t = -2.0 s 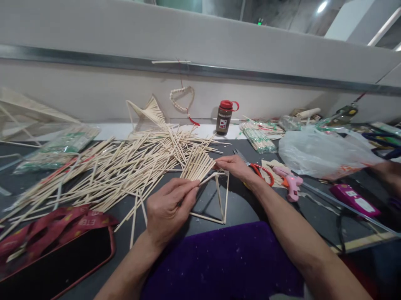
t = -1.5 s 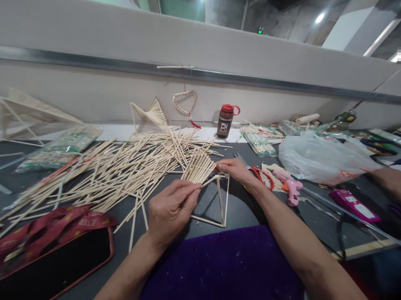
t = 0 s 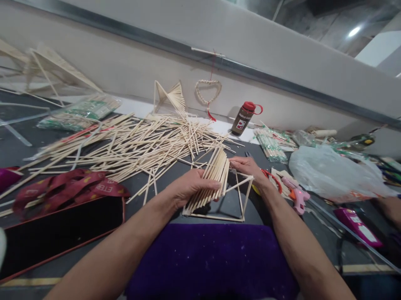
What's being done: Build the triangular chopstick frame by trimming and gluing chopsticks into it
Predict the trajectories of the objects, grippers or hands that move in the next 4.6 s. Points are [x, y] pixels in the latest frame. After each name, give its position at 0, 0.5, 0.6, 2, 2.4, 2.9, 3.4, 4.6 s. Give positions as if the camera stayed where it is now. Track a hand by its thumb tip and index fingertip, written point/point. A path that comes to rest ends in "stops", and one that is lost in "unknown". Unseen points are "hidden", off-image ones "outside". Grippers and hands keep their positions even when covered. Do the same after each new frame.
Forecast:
left hand: [224, 187]/[222, 188] [230, 189]/[230, 193] [231, 190]/[231, 194] [235, 184]/[231, 188] stops

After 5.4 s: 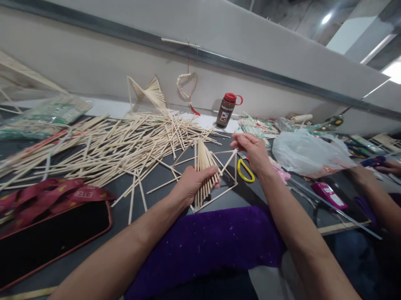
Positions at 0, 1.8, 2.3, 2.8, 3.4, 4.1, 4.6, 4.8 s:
triangular chopstick frame: [209, 173] hidden hidden [215, 180] [208, 176] stops
pink hot glue gun: [282, 173] [288, 168] [309, 174] [363, 190] [262, 202] [255, 207] [247, 211] [246, 210]
right hand: [239, 137]/[233, 137] [289, 174]/[291, 185] [308, 178]/[305, 185] [332, 185]/[323, 190] [251, 214]/[253, 201] [247, 221]/[248, 210] [243, 223]/[250, 202] [244, 221]/[250, 201]

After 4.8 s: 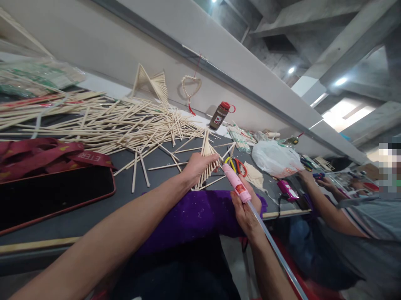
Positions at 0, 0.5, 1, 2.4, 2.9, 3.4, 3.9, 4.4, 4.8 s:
pink hot glue gun: [237, 182] [237, 183] [236, 182] [239, 182] [240, 182] [239, 182] [247, 179] [263, 171] [264, 172]
right hand: [233, 195]/[239, 178] [233, 194]/[240, 178] [233, 193]/[238, 177] [236, 193]/[240, 178] [236, 192]/[241, 178] [235, 193]/[241, 178] [243, 188]/[242, 180] [260, 167]/[259, 171] unknown

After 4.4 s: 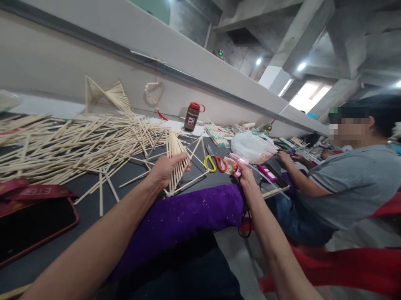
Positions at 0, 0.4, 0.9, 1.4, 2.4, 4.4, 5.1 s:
triangular chopstick frame: [182, 163] [183, 165] [184, 164] [183, 169] [186, 170] [175, 162] [174, 166]
left hand: [189, 156]/[188, 157] [188, 156]/[188, 160] [189, 159]/[188, 162] [192, 162]/[191, 168] [156, 173]/[161, 164] unknown

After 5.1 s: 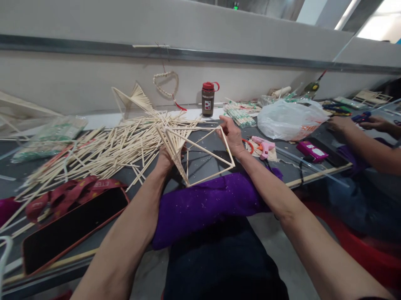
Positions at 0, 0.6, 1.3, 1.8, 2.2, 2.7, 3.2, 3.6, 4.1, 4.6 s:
triangular chopstick frame: [193, 153] [192, 155] [198, 154] [201, 154] [201, 154] [203, 152] [203, 153] [199, 150] [201, 151] [209, 154]
right hand: [218, 130]/[218, 118] [226, 131]/[223, 120] [231, 127]/[232, 131] [243, 122]/[243, 128] [229, 134]/[230, 137] [225, 137]/[228, 141] [234, 128]/[236, 131] [232, 134]/[234, 133] [244, 126]/[245, 128] [233, 136]/[234, 135]

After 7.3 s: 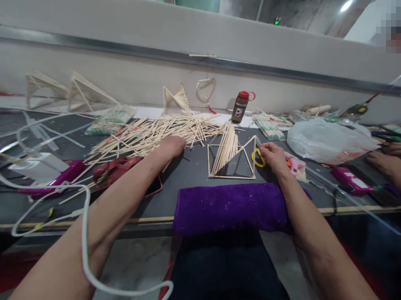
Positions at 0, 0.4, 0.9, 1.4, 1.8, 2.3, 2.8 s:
single wooden chopstick: hidden hidden hidden [206, 102] [216, 137] [225, 117] [219, 128]
left hand: [185, 150]/[186, 148] [206, 140]/[206, 140] [189, 137]/[188, 136] [202, 113]/[203, 111] [220, 133]/[218, 136] [233, 122]/[232, 123] [239, 135]/[235, 136]
right hand: [260, 148]/[260, 149] [259, 149]/[259, 149] [257, 150]/[257, 151] [260, 147]/[260, 148] [267, 138]/[266, 137] [239, 144]/[238, 146] [245, 144]/[241, 145]

